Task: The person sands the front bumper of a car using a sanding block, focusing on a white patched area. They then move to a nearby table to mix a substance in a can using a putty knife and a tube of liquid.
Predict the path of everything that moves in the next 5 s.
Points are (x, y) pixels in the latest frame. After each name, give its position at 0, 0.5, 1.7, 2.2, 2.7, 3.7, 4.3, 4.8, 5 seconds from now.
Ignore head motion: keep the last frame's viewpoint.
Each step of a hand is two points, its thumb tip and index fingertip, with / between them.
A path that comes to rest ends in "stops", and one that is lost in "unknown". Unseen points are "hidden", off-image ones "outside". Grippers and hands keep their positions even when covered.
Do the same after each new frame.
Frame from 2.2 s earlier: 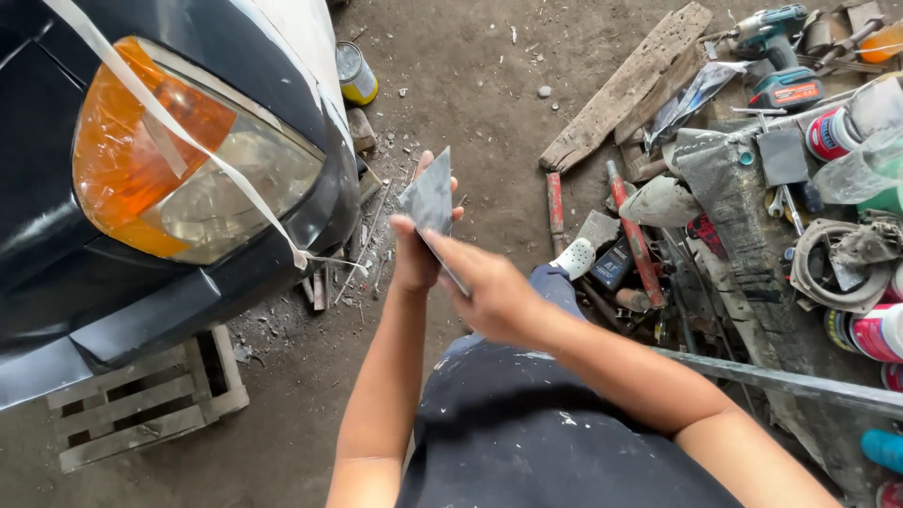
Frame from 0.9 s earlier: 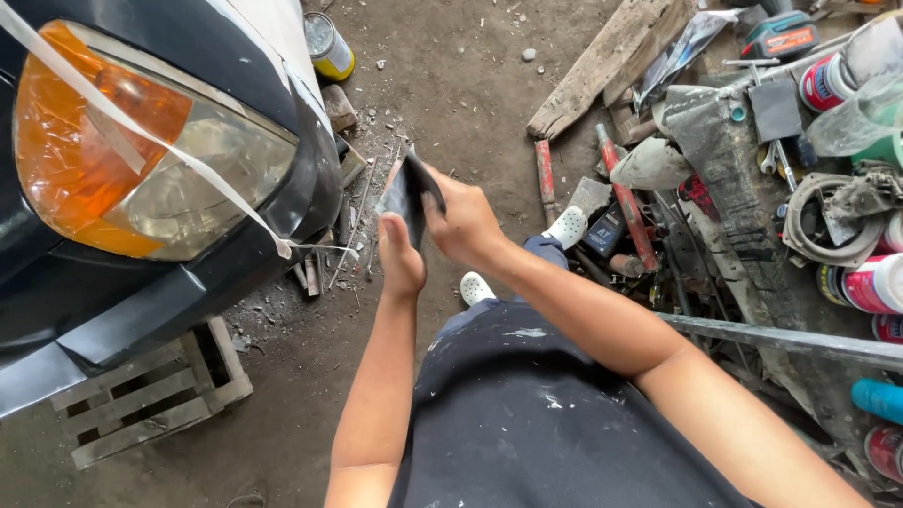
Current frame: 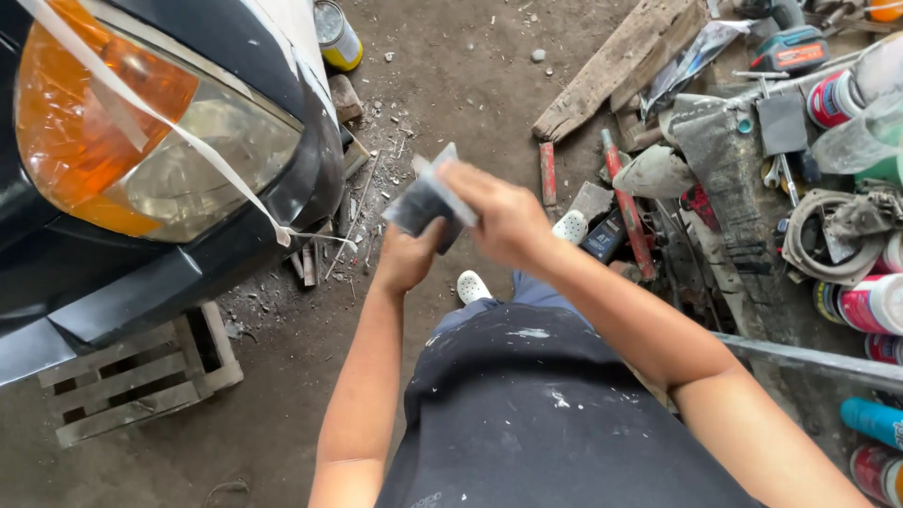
large metal putty spreader: (419, 205) (439, 168) (409, 175) (504, 151) outside outside outside outside outside
small metal putty spreader: (446, 192) (427, 231) (474, 221) (530, 177) outside outside outside outside outside
left hand: (436, 214)/(445, 214) (437, 196)/(431, 163) (414, 197)/(413, 161) (430, 113)/(444, 91) outside outside outside outside outside
right hand: (468, 210)/(443, 170) (442, 251)/(412, 223) (483, 231)/(467, 208) (530, 161)/(530, 151) (587, 19)/(583, 15) outside outside outside outside

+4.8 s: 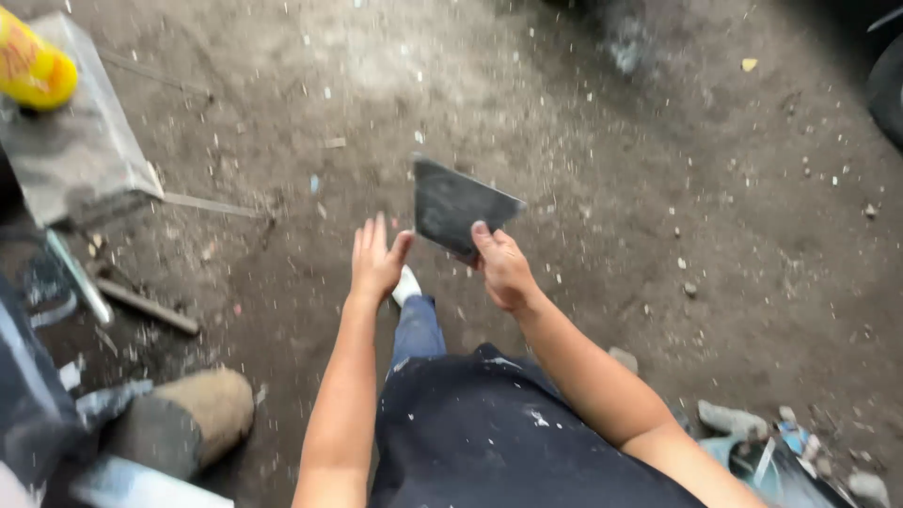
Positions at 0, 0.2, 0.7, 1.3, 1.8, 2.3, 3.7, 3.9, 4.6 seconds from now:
large metal putty spreader: (457, 206) (437, 107) outside outside outside outside outside outside outside
small metal putty spreader: (411, 204) (388, 141) outside outside outside outside outside outside outside
left hand: (411, 236)/(378, 214) (425, 193)/(396, 150) outside outside outside outside outside (5, 3)/(29, 14) outside/(14, 27)
right hand: (474, 227)/(453, 231) (457, 130)/(436, 128) outside/(346, 2) outside outside outside outside outside outside

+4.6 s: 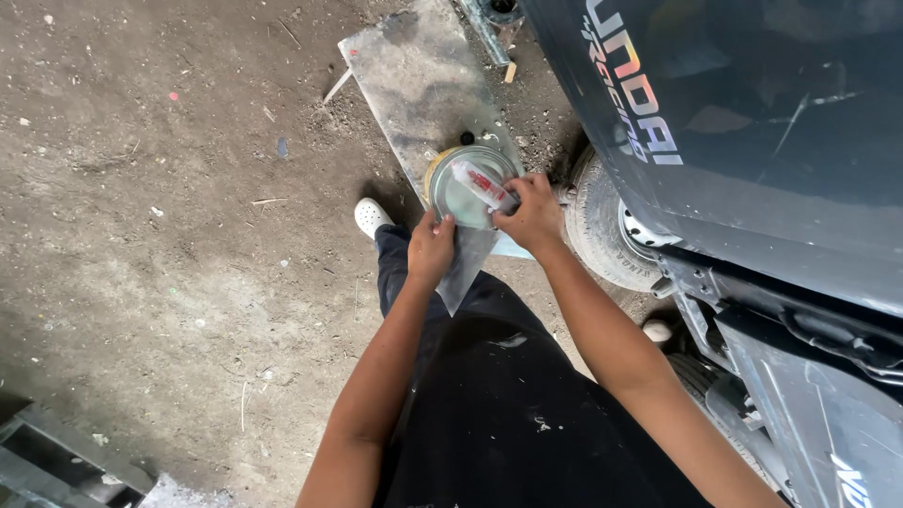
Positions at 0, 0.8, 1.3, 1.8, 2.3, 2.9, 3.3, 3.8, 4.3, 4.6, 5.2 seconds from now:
large metal putty spreader: (466, 265) (431, 160) (378, 222) (431, 257) (420, 225) (392, 190) (443, 170) (475, 191) (480, 205) (486, 210) (435, 202)
small metal putty spreader: (511, 246) (498, 136) (550, 146) (501, 171) (458, 194) (529, 206) (595, 241) (539, 246) (545, 193) (530, 188) (565, 195)
round metal can lid: (474, 188) (448, 103) (433, 105) stops
white and red hardener tube: (484, 186) (448, 82) (445, 106) stops
left hand: (450, 216)/(433, 209) (421, 128)/(431, 131) (373, 182)/(390, 190) (420, 215)/(423, 203) (390, 207)/(406, 208) (343, 189)/(372, 168) (421, 160)/(427, 161) (451, 187)/(464, 169) (446, 200)/(459, 178) (448, 194)/(463, 169) (394, 186)/(418, 160)
right hand: (495, 218)/(506, 191) (474, 113)/(477, 84) (566, 121)/(564, 113) (474, 181)/(469, 176) (470, 194)/(465, 181) (545, 223)/(539, 197) (617, 272)/(624, 249) (533, 282)/(543, 281) (554, 230)/(546, 224) (524, 227)/(537, 221) (587, 213)/(585, 172)

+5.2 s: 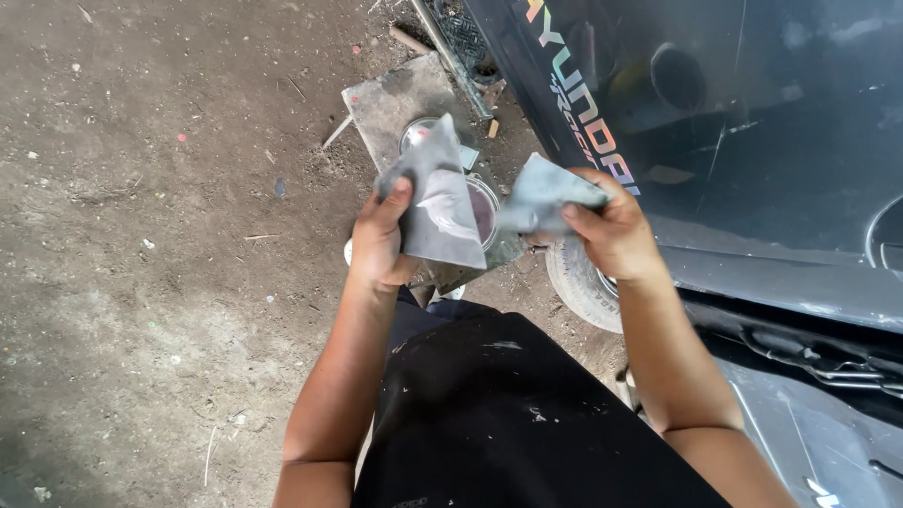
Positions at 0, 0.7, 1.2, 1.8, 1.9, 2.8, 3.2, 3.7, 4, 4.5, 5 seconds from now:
large metal putty spreader: (436, 198) (474, 205) (431, 177) (463, 187) (441, 203) (373, 151) (408, 200) (326, 236) (355, 224) (365, 225) (393, 244)
small metal putty spreader: (547, 196) (551, 175) (509, 211) (474, 216) (465, 215) (499, 127) (412, 115) (317, 177) (351, 169) (356, 168) (385, 187)
round metal can lid: (423, 138) (423, 138) (423, 138) (423, 138) (423, 138) (423, 138) (423, 138) (423, 138) (433, 149) (460, 134) (458, 212)
white and red hardener tube: (459, 152) (459, 152) (459, 152) (459, 152) (459, 152) (459, 152) (444, 148) (429, 143) (466, 123) (524, 141) (502, 189)
left hand: (403, 178)/(422, 164) (434, 198)/(448, 187) (389, 193)/(399, 172) (445, 216)/(446, 184) (432, 230)/(430, 192) (332, 144)/(364, 129) (374, 181)/(391, 178) (293, 227)/(312, 224) (323, 213)/(344, 215) (331, 216)/(350, 212) (360, 238)/(374, 230)
right hand: (566, 210)/(564, 177) (559, 214)/(580, 157) (528, 238)/(507, 203) (487, 260)/(456, 237) (490, 251)/(460, 239) (521, 158)/(522, 106) (484, 114)/(443, 105) (447, 158)/(438, 132) (456, 142)/(474, 122) (501, 150)/(513, 135) (495, 205)/(512, 184)

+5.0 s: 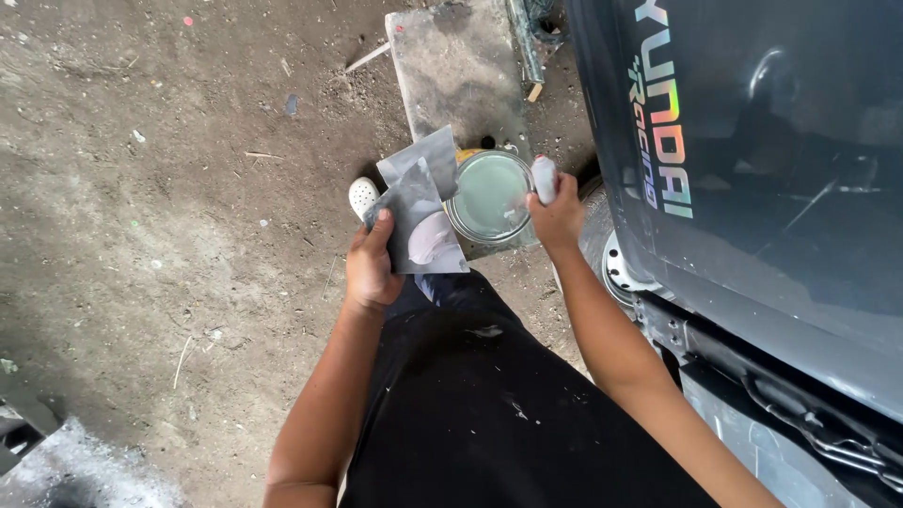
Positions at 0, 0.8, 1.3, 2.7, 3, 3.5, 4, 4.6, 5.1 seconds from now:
large metal putty spreader: (418, 223) (478, 250) (484, 266) (494, 275) (483, 247) (422, 254) (374, 212) (274, 151) (260, 156)
small metal putty spreader: (422, 157) (496, 176) (506, 193) (529, 200) (510, 158) (421, 164) (471, 128) (328, 162) (330, 178)
round metal can lid: (491, 196) (469, 220) stops
white and red hardener tube: (543, 179) (553, 246) (557, 263) (554, 278) (530, 267) (487, 220) (455, 250) hidden hidden
left hand: (383, 210)/(399, 201) (457, 224)/(473, 223) (469, 236)/(481, 237) (490, 250)/(494, 247) (470, 223)/(481, 208) (392, 238)/(410, 218) (334, 195)/(372, 171) (237, 171)/(275, 140) (221, 160)/(227, 113)
right hand: (531, 194)/(555, 175) (553, 255)/(552, 229) (551, 270)/(566, 255) (547, 280)/(565, 273) (532, 276)/(542, 260) (473, 179)/(477, 151) (509, 137)/(480, 89) (321, 216)/(304, 143) (328, 260)/(295, 216)

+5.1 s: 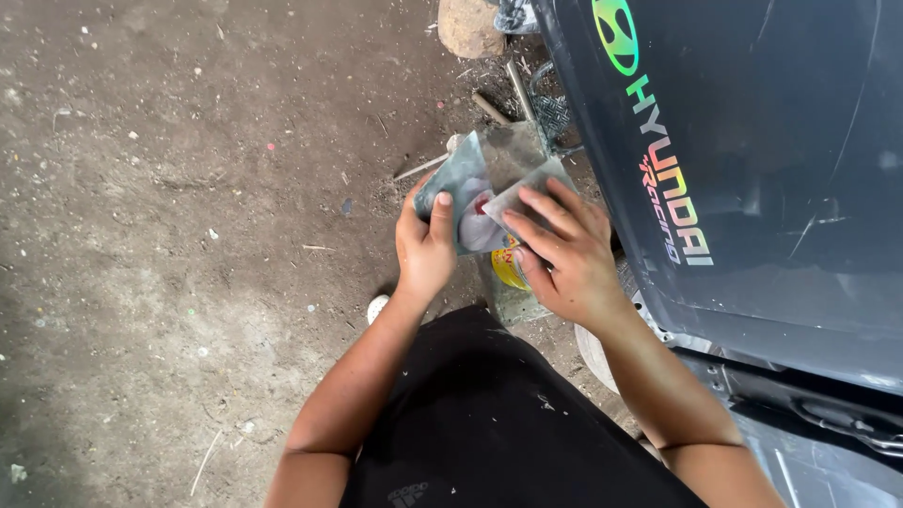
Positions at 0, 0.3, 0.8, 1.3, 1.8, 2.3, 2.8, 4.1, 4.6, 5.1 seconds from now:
large metal putty spreader: (461, 195) (462, 194) (463, 199) (456, 163) (473, 196) (496, 180) (481, 197) (462, 172) (405, 179) (395, 174)
small metal putty spreader: (526, 198) (521, 207) (535, 237) (514, 219) (526, 226) (524, 204) (538, 222) (505, 186) (467, 226) (424, 202)
left hand: (445, 195)/(438, 172) (445, 191)/(446, 180) (438, 192)/(448, 186) (441, 180)/(434, 152) (446, 192)/(453, 183) (485, 205)/(479, 179) (455, 190)/(457, 178) (451, 192)/(447, 173) (372, 177)/(384, 164) (382, 204)/(380, 179)
right hand: (514, 255)/(501, 223) (515, 261)/(498, 234) (533, 255)/(522, 222) (511, 278)/(499, 246) (524, 253)/(522, 212) (512, 252)/(502, 226) (533, 258)/(526, 224) (495, 247)/(486, 220) (473, 251)/(463, 217) (416, 262)/(399, 237)

